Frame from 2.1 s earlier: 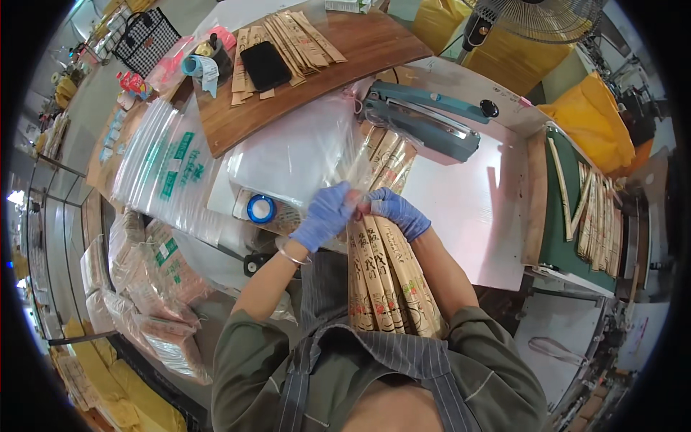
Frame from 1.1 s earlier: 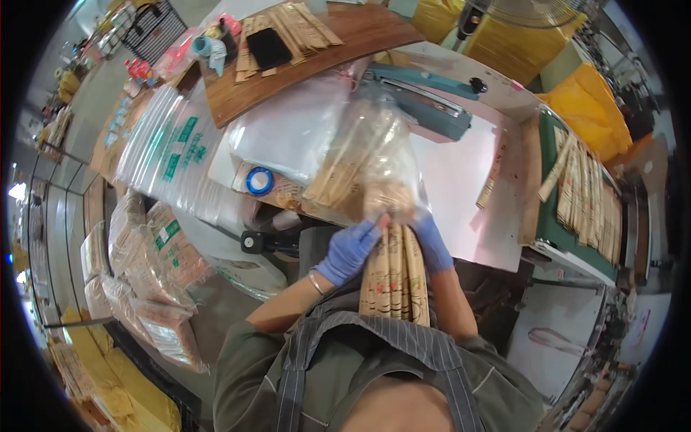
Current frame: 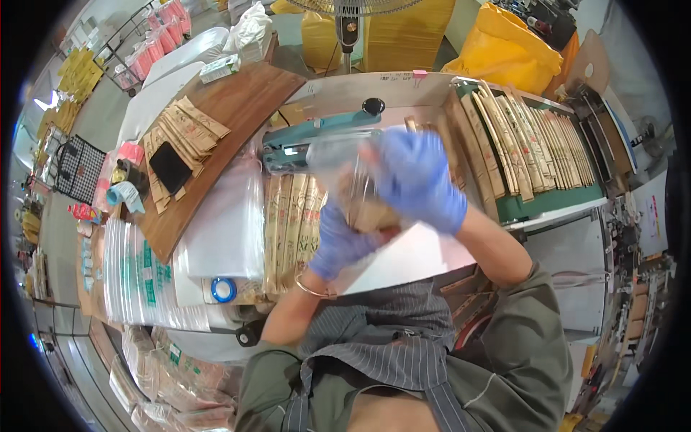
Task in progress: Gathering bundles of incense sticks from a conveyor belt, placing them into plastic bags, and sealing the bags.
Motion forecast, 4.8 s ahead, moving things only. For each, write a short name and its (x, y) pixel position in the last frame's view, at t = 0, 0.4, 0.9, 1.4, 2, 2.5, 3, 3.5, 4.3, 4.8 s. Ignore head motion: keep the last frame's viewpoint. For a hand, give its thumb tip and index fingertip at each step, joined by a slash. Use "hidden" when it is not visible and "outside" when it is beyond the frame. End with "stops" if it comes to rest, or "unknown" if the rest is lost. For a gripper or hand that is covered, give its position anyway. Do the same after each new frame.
bundle of paper-wrapped sticks: (367, 205) (353, 203) (324, 212) (318, 314) (135, 355) (220, 387) (239, 395) (233, 417) (265, 386) hidden
small clear plastic bag: (351, 178) (361, 208) (332, 211) (339, 283) (147, 293) (224, 375) (241, 394) (241, 424) hidden hidden
bagged pack of wrapped sticks: (292, 229) (292, 229) (292, 229) (340, 306) (174, 297) (241, 378) (253, 392) (237, 405) (283, 379) hidden
teal heat sealer: (308, 140) (307, 138) (327, 150) (331, 145) stops
large translucent plastic bag: (211, 346) (211, 346) (211, 346) (211, 346) (248, 351) (265, 367) (244, 372) (243, 364) (261, 386) hidden
left hand: (395, 220)/(372, 186) (358, 171)/(358, 165) (326, 226)/(277, 194) (332, 313)/(323, 289) (185, 326)/(184, 325) (216, 371)/(214, 363) (233, 402)/(227, 391) (228, 415)/(213, 397) (230, 423)/(210, 402) (335, 269)/(331, 239)
right hand: (370, 165)/(373, 153) (347, 89)/(349, 85) (386, 124)/(387, 119) (378, 310)/(377, 284) (204, 351)/(177, 293) (257, 374)/(239, 355) (277, 387)/(255, 370) (271, 402)/(244, 387) (305, 362)/(292, 353) (504, 130)/(529, 122)

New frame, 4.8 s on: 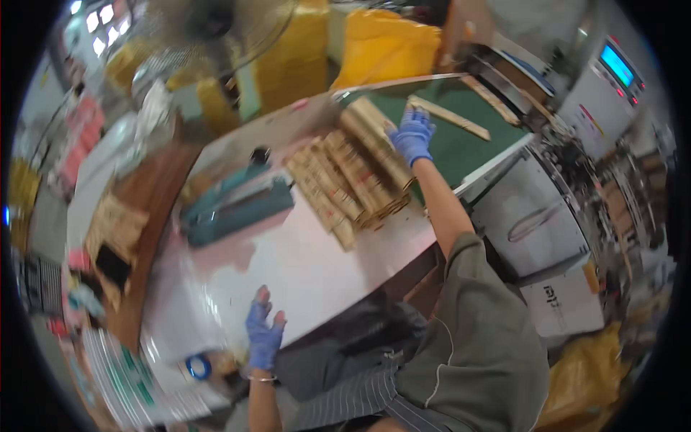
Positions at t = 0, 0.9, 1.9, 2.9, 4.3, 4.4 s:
bundle of paper-wrapped sticks: (345, 186) (324, 193) (305, 275) (302, 338) (306, 307) (314, 291)
small clear plastic bag: hidden hidden hidden (212, 328) (298, 300) (305, 286)
left hand: (281, 315)/(265, 290) (315, 166)/(317, 168) (306, 255)/(296, 225) (212, 317)/(206, 318) (331, 318)/(340, 295) (280, 302)/(281, 281)
right hand: (388, 124)/(411, 105) (313, 170)/(328, 170) (287, 249)/(270, 202) (250, 302)/(257, 308) (366, 256)/(343, 258) (349, 270)/(328, 255)

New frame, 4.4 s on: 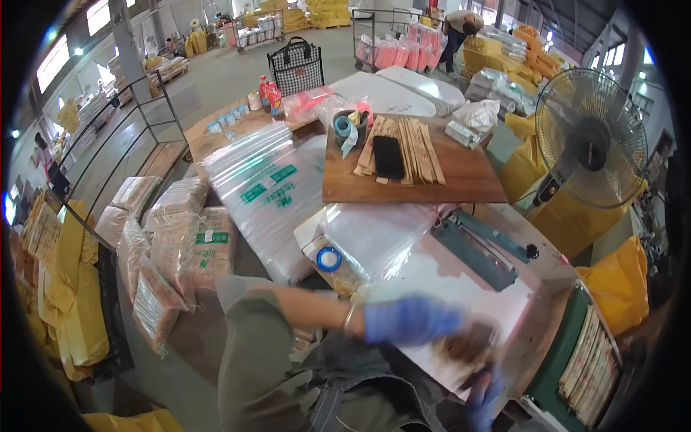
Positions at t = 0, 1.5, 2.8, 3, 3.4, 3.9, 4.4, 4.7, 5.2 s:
teal heat sealer: (480, 248) (467, 227) (473, 245) stops
bundle of paper-wrapped sticks: (466, 348) (473, 306) (434, 291) stops
small clear plastic bag: (466, 340) (481, 295) (439, 285) stops
small clear plastic bag: hidden hidden (392, 263) (398, 247) (409, 251) (409, 249) (422, 257) stops
left hand: (441, 326)/(459, 321) (486, 276)/(485, 272) (395, 241)/(391, 244) (386, 226)/(379, 231) (392, 235)/(390, 229) (394, 252)/(392, 235) (403, 278)/(417, 255) (466, 321)/(478, 305) (528, 313)/(515, 291)
right hand: (482, 363)/(485, 344) (521, 205)/(520, 204) (409, 262)/(414, 261) (414, 259)/(415, 262) (423, 252)/(424, 261) (413, 271)/(414, 276) (492, 296)/(505, 295) (589, 358)/(598, 367) (549, 341)/(562, 332)

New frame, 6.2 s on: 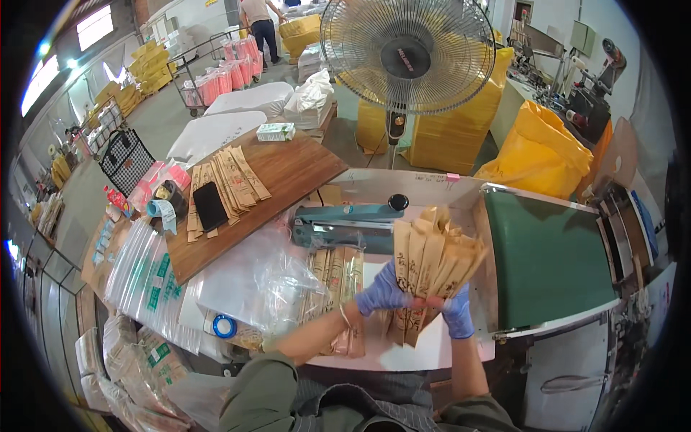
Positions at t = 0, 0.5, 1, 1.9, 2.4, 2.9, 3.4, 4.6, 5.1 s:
bundle of paper-wrapped sticks: (335, 297) (335, 297) (335, 297) (335, 297) (335, 297) (335, 297) (335, 297) hidden (333, 343)
bundle of paper-wrapped sticks: (430, 272) (405, 322) (348, 373) (376, 379) (380, 376) (393, 373) (409, 312) (340, 293) (344, 329)
small clear plastic bag: (286, 283) (286, 283) (286, 283) (373, 288) (391, 286) (391, 358) (414, 303) (339, 281) (341, 313)
left hand: (420, 298)/(418, 257) (409, 346)/(419, 286) (298, 319)/(292, 305) (358, 343)/(367, 328) (368, 323)/(383, 306) (359, 354)/(380, 334) (373, 279)/(370, 274) (317, 275)/(298, 258) (331, 317)/(311, 297)
right hand: (433, 302)/(439, 262) (401, 331)/(417, 290) (339, 319)/(327, 317) (377, 327)/(383, 312) (388, 330)/(409, 307) (428, 375)/(421, 360) (470, 285)/(476, 280) (406, 212)/(404, 210) (366, 330)/(381, 313)

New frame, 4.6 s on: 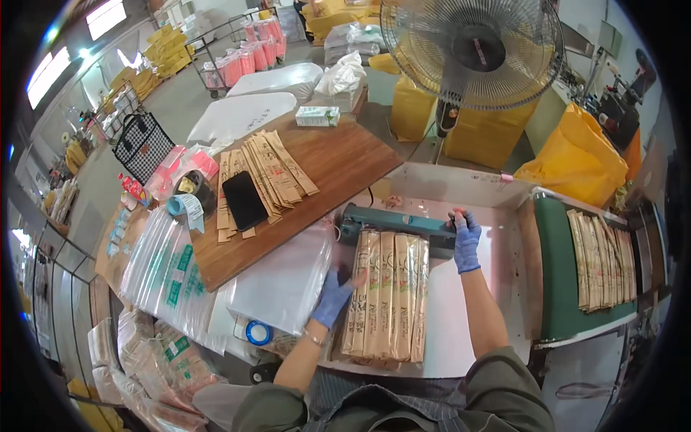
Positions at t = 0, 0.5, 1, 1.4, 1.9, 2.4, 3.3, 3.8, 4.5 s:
large translucent plastic bag: (221, 402) (221, 402) outside (250, 425) (241, 413) stops
bundle of paper-wrapped sticks: hidden (388, 347) (258, 356) (271, 409) hidden hidden hidden hidden hidden
bundle of paper-wrapped sticks: (387, 297) (384, 342) (231, 400) (256, 416) hidden hidden hidden hidden hidden
small clear plastic bag: (389, 286) (393, 318) (232, 341) (263, 409) hidden hidden hidden hidden hidden
bundle of paper-wrapped sticks: hidden hidden hidden hidden (517, 286) (517, 286) (515, 273) (473, 282) (470, 307)
left hand: (364, 280)/(340, 258) (381, 325)/(355, 301) (183, 386)/(193, 374) (231, 422)/(223, 403) (303, 409)/(302, 408) (243, 411)/(247, 403) (482, 258)/(472, 241) (491, 260)/(478, 247) (461, 355)/(463, 250)
right hand: (458, 213)/(455, 209) (413, 336)/(426, 317) (285, 421)/(282, 414) (296, 419)/(278, 395) (315, 409)/(312, 403) (471, 310)/(477, 300) (571, 232)/(578, 232) (491, 250)/(501, 251) (479, 354)/(518, 270)

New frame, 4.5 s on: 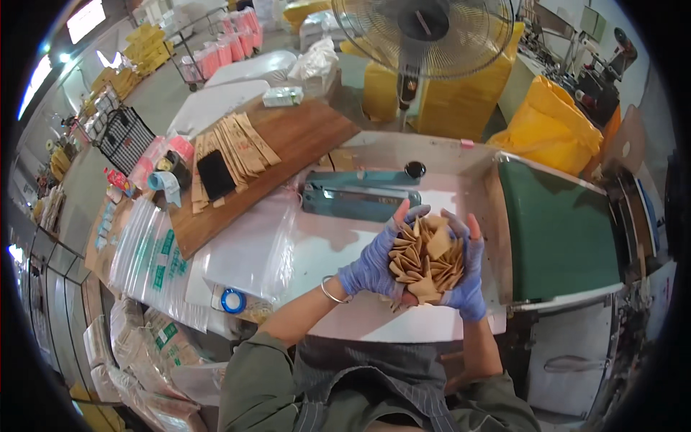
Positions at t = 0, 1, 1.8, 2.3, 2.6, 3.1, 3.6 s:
bundle of paper-wrapped sticks: (425, 259) (354, 351) (354, 352) (347, 347) (354, 347) (349, 352) (385, 341)
small clear plastic bag: hidden (265, 265) (279, 268) (277, 271) (283, 263) (292, 273) (380, 319)
left hand: (415, 304)/(406, 196) (283, 273)/(279, 270) (270, 263)/(269, 271) (245, 278)/(246, 286) (281, 292)/(266, 272) (308, 342)/(315, 322) (368, 379)/(398, 373)
right hand: (431, 301)/(466, 215) (326, 294)/(323, 303) (328, 290)/(324, 300) (318, 288)/(315, 299) (329, 290)/(324, 301) (328, 309)/(323, 292) (412, 354)/(400, 344)

